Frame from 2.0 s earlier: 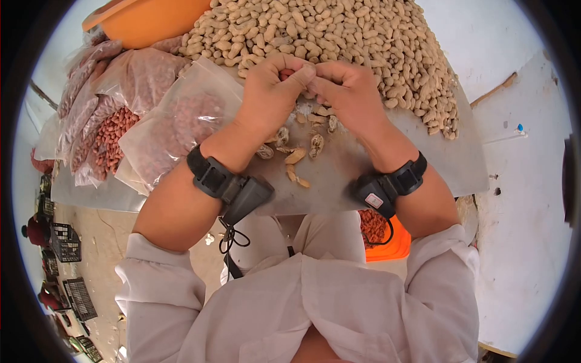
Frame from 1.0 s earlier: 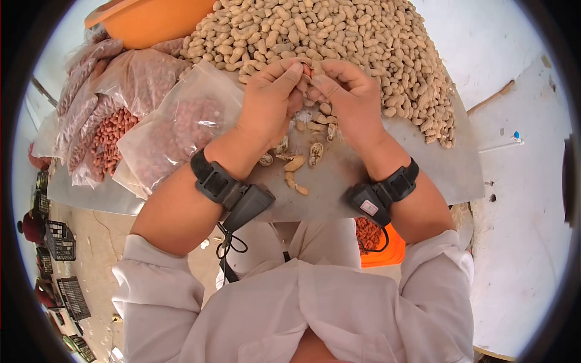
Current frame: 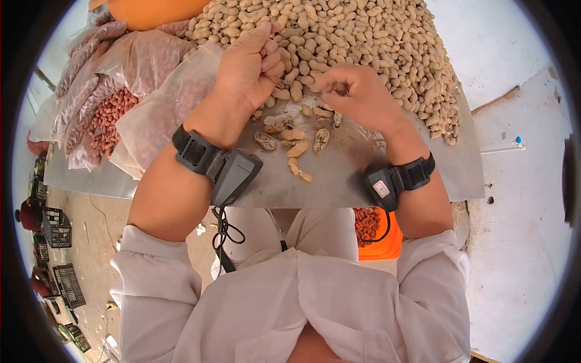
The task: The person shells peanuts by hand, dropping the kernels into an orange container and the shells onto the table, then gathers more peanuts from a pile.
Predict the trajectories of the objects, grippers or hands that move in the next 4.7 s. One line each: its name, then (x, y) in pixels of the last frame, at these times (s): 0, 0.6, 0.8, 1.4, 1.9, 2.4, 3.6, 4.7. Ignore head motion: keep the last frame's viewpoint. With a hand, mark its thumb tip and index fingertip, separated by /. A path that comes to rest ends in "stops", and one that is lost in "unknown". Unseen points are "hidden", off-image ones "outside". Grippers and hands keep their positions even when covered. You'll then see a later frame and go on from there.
handful of red peanut kernels: (266, 54) hidden hidden hidden (295, 61) (296, 66) hidden (270, 62)
peanut pod: hidden (340, 67) (328, 56) (326, 62) (324, 66) (324, 70) (320, 56) (315, 114)
left hand: (266, 25)/(277, 29) (292, 41)/(301, 38) (317, 58)/(326, 52) (317, 54)/(325, 53) (322, 59)/(322, 65) (325, 64)/(324, 69) (307, 48)/(322, 52) (279, 35)/(290, 32)
right hand: (327, 98)/(323, 90) (342, 73)/(336, 65) (343, 59)/(339, 54) (332, 64)/(329, 55) (324, 74)/(323, 69) (326, 80)/(326, 82) (334, 60)/(330, 55) (326, 104)/(321, 96)

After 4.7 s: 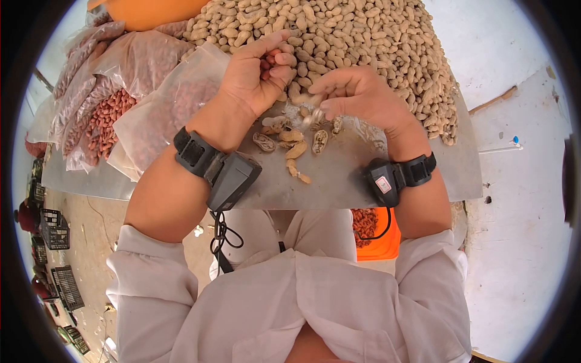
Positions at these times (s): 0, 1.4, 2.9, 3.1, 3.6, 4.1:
handful of red peanut kernels: (268, 63) (297, 64) (295, 61) (293, 62) hidden hidden
left hand: (278, 36)/(289, 33) (322, 60)/(325, 57) (321, 56)/(327, 62) (317, 57)/(323, 60) (320, 59)/(326, 58) (319, 62)/(328, 62)
right hand: (324, 105)/(319, 97) (341, 60)/(334, 54) (333, 67)/(331, 63) (331, 69)/(329, 63) (334, 65)/(330, 61) (334, 65)/(330, 60)

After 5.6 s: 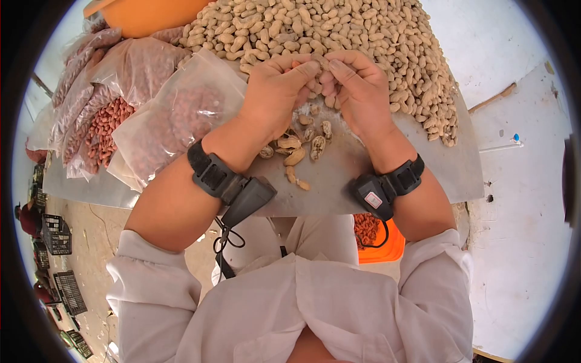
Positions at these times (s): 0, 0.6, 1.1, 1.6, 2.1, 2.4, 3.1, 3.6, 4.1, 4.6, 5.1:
handful of red peanut kernels: hidden (294, 71) (297, 74) (296, 71) (296, 70) (296, 80) (296, 101) (297, 97) hidden hidden hidden
peanut pod: (322, 63) (315, 65) (321, 67) (318, 64) (320, 65) (311, 66) (314, 75) (317, 69) (322, 67) (351, 53) hidden
left hand: (314, 63)/(319, 67) (319, 72)/(320, 77) (322, 74)/(323, 77) (320, 74)/(322, 80) (317, 70)/(322, 77) (306, 61)/(306, 69) (309, 71)/(311, 78) (309, 68)/(313, 74) (316, 66)/(321, 72) (281, 34)/(292, 44) (300, 45)/(301, 59)
right hand: (335, 63)/(327, 58) (324, 69)/(315, 63) (328, 64)/(320, 62) (327, 64)/(315, 64) (328, 69)/(314, 63) (317, 79)/(315, 60) (310, 91)/(314, 66) (314, 78)/(320, 61) (332, 65)/(321, 63) (356, 54)/(339, 51) (349, 46)/(339, 43)

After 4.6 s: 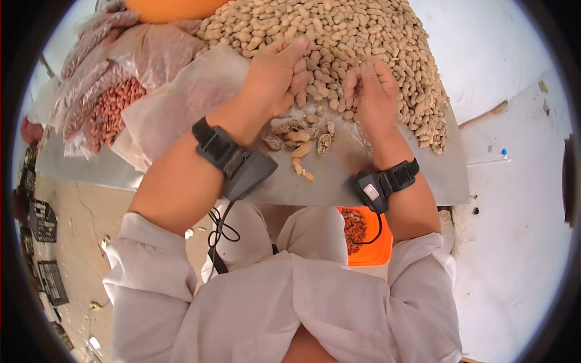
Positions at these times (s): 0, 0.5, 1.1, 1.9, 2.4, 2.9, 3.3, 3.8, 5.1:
peanut pod: hidden hidden hidden hidden (334, 60) (337, 72) (332, 70) (332, 73) (325, 75)
left hand: (304, 39)/(312, 50) (319, 51)/(317, 64) (299, 43)/(304, 52) (275, 37)/(293, 42) (322, 62)/(326, 62) (338, 74)/(342, 70) (337, 71)/(340, 67) (330, 67)/(334, 69) (309, 60)/(310, 72)
right hand: (365, 64)/(350, 61) (361, 57)/(352, 53) (329, 119)/(327, 117) (306, 93)/(294, 86) (341, 56)/(333, 50) (337, 69)/(329, 71) (332, 73)/(324, 71) (329, 77)/(324, 78) (330, 82)/(328, 66)

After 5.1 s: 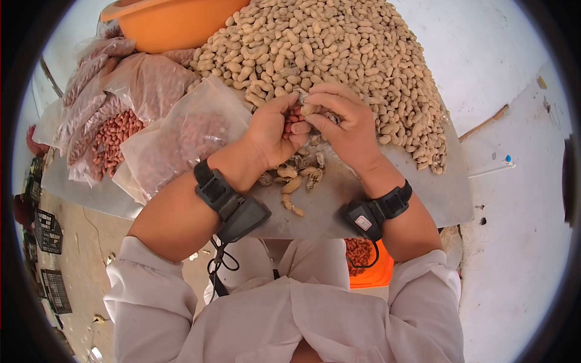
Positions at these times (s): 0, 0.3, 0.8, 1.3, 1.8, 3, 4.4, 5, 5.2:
handful of red peanut kernels: (292, 119) (303, 122) (273, 104) (284, 106) (295, 109) hidden (279, 108) stops
peanut pod: hidden hidden hidden (315, 108) (322, 100) (316, 104) (315, 112) (307, 137) (307, 137)
left hand: (295, 92)/(296, 105) (306, 102)/(308, 111) (276, 75)/(292, 79) (306, 95)/(311, 92) (320, 109)/(322, 102) (316, 100)/(319, 107) (283, 87)/(296, 84) (273, 79)/(296, 85) (281, 82)/(296, 84)
right hand: (316, 115)/(312, 98) (319, 111)/(318, 95) (317, 122)/(315, 107) (322, 112)/(321, 107) (328, 98)/(322, 96) (315, 114)/(309, 99) (321, 116)/(316, 103) (313, 124)/(303, 111) (317, 124)/(313, 114)

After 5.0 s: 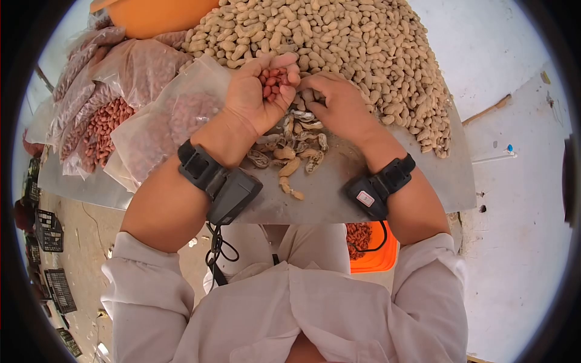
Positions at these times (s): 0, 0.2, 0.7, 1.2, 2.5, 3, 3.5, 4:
handful of red peanut kernels: (273, 83) (273, 82) (288, 80) (286, 80) (294, 94) (292, 93) (273, 82) (274, 86)
peanut pod: (308, 94) (318, 93) (316, 75) (314, 76) (314, 72) (315, 71) hidden hidden
left hand: (268, 55)/(294, 60) (277, 57)/(294, 59) (316, 79)/(319, 70) (313, 77)/(318, 75) (299, 70)/(304, 81) (299, 71)/(303, 79) (275, 54)/(294, 58) (275, 52)/(291, 64)
right hand: (312, 102)/(301, 88) (317, 101)/(313, 91) (330, 73)/(321, 70) (318, 83)/(315, 81) (323, 83)/(321, 67) (322, 84)/(320, 68) (330, 100)/(322, 94) (331, 104)/(321, 96)

